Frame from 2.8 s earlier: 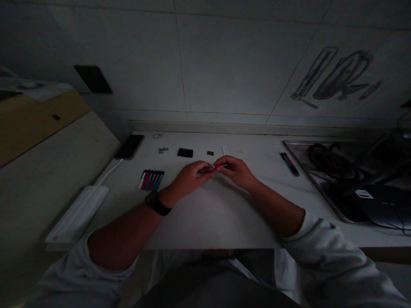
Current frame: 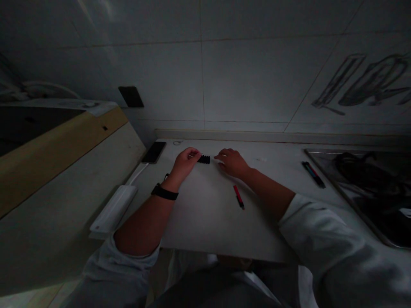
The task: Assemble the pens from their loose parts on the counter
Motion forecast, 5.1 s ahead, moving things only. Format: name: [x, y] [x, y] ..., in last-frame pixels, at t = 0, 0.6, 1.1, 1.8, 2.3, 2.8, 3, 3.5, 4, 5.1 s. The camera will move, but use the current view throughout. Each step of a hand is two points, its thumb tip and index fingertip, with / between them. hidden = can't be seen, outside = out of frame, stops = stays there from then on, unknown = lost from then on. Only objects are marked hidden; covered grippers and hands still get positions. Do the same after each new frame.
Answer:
black pen grip section: [209, 160] [209, 160] [213, 161] [231, 161] [230, 168] [229, 170] stops
small metal pen tip: hidden hidden hidden [213, 164] [218, 168] [221, 169] stops
left hand: [201, 154]/[199, 155] [199, 152]/[197, 153] [198, 152]/[196, 153] [213, 165]/[211, 163] [219, 170]/[216, 167] [222, 172]/[219, 171] stops
right hand: [220, 164]/[215, 158] [216, 161]/[211, 159] [216, 159]/[213, 159] [231, 164]/[229, 161] [232, 171]/[231, 168] [232, 173]/[230, 171] [232, 173]/[230, 171] [232, 171]/[229, 173] [231, 174]/[229, 170] [232, 175]/[231, 170]

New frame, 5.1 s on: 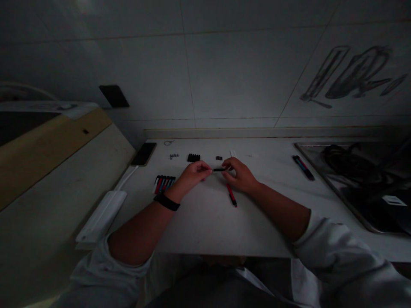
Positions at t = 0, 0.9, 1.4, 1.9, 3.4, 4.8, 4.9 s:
thin white ink refill: hidden hidden hidden hidden [238, 154] [230, 163] [225, 165]
left hand: [213, 172]/[210, 171] [215, 179]/[214, 178] [210, 172]/[210, 171] [210, 173]/[211, 171] [210, 168]/[210, 167] stops
right hand: [224, 173]/[222, 168] [220, 180]/[217, 177] [226, 160]/[222, 157] [226, 162]/[224, 162] [240, 154]/[238, 151] [235, 168]/[233, 170] [230, 166]/[228, 168]

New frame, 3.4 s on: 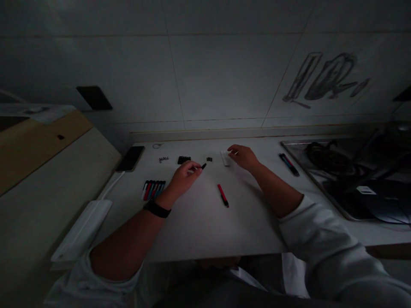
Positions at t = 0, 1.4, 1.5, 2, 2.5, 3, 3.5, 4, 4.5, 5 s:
red pen barrel: [223, 195] [223, 195] [223, 195] [223, 195] [223, 195] [223, 195] [223, 195] [224, 196] [223, 167] [226, 164]
thin white ink refill: [229, 154] [220, 164] [216, 166] [217, 162] [213, 166] [212, 169] [212, 168] [210, 163] stops
right hand: [230, 155]/[228, 151] [226, 169]/[224, 171] [221, 167]/[219, 169] [218, 162]/[216, 164] [214, 164]/[213, 166] [212, 169]/[208, 168] [214, 167]/[214, 167] [215, 191]/[227, 189] [222, 167]/[221, 169] [224, 165]/[220, 163]

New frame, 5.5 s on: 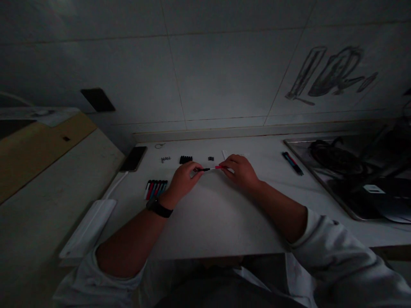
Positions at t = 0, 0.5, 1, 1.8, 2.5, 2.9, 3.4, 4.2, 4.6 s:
red pen barrel: [223, 168] [220, 171] [219, 173] [218, 174] [218, 173] [218, 173] [218, 173] [217, 166] [233, 158]
black pen grip section: [205, 169] [207, 172] [206, 173] [206, 175] [206, 175] [205, 175] [206, 173] [205, 173] [228, 172]
small metal pen tip: hidden hidden hidden hidden hidden hidden hidden [200, 176] [227, 180]
right hand: [222, 168]/[219, 166] [218, 172]/[215, 170] [216, 174]/[214, 173] [215, 175]/[213, 174] [216, 175]/[214, 173] [216, 175]/[215, 173] [216, 174]/[214, 174] [222, 165]/[222, 162] [233, 154]/[235, 144]

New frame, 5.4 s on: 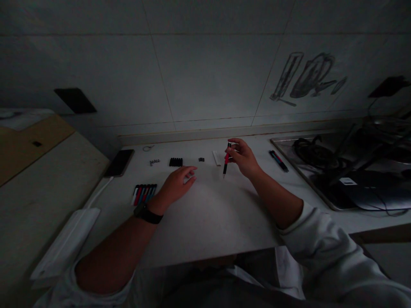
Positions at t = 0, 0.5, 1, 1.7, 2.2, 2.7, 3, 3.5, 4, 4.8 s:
red pen barrel: [227, 155] [235, 151] [270, 141] [269, 163] [274, 160] stops
black pen grip section: [225, 169] [231, 163] [263, 151] hidden hidden hidden hidden hidden hidden hidden
small metal pen tip: [223, 176] [230, 170] [261, 156] hidden hidden hidden hidden hidden hidden hidden
light blue pen barrel: [153, 192] [153, 192] [153, 192] [153, 192] [153, 192] [153, 192] [153, 192] [153, 192] [159, 192] [193, 183]
left hand: [193, 177]/[196, 170] [194, 179]/[198, 172] [194, 179]/[197, 171] [196, 180]/[199, 173] [197, 180]/[200, 174] [197, 180]/[200, 174] [194, 178]/[197, 171] [159, 174]/[157, 170] [166, 180]/[162, 174] [195, 185]/[199, 182]
right hand: [227, 149]/[229, 143] [236, 143]/[237, 139] [272, 134]/[274, 127] [265, 156]/[264, 153] [270, 155]/[268, 152] [271, 154]/[270, 151] [282, 136]/[282, 129] [222, 170]/[216, 166] [221, 171]/[214, 168] [204, 185]/[201, 182]

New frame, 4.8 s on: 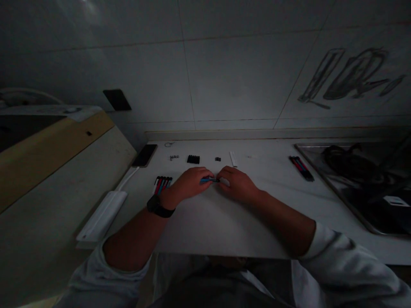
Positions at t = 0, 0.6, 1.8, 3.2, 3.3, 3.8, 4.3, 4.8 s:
light blue pen barrel: [209, 181] [212, 163] [214, 171] [217, 172] [219, 169] [225, 189] [229, 195] [229, 195]
left hand: [211, 183]/[215, 180] [214, 163]/[212, 161] [217, 172]/[216, 170] [218, 177]/[218, 173] [218, 176]/[217, 169] [187, 156]/[186, 151] unknown
right hand: [218, 184]/[217, 181] [242, 159]/[240, 155] [256, 151]/[258, 151] [219, 170]/[218, 168] [221, 167]/[221, 165] [223, 178]/[223, 179] [226, 173]/[224, 175] [214, 165]/[210, 163]

